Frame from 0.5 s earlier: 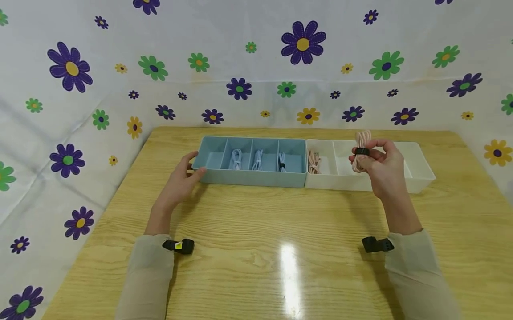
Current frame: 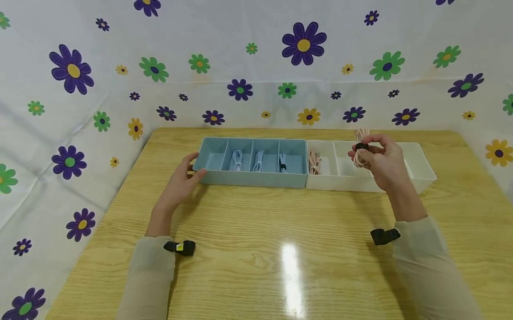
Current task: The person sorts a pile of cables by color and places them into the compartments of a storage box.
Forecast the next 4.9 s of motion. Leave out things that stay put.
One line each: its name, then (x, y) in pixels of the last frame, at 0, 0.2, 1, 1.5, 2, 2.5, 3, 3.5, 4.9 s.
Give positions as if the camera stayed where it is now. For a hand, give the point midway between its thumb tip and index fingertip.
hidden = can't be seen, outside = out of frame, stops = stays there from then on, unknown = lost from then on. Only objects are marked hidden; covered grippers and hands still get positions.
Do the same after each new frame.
coiled pink cable with black strap: (362, 148) (360, 148) (355, 153) (351, 152) (345, 158) (344, 162) (344, 164) stops
right hand: (346, 147) (343, 144) (342, 136) (346, 132) (335, 138) (332, 143) stops

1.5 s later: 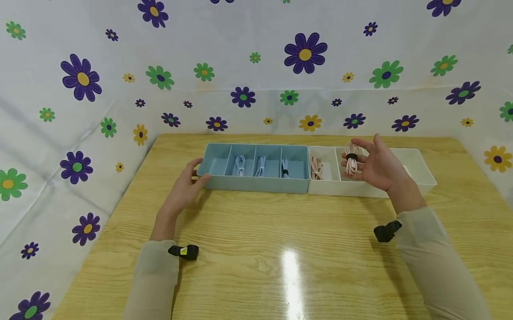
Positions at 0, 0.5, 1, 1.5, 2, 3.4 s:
coiled pink cable with black strap: (352, 157) (346, 163) (345, 167) (345, 169) stops
right hand: (347, 137) (336, 143) (333, 149) stops

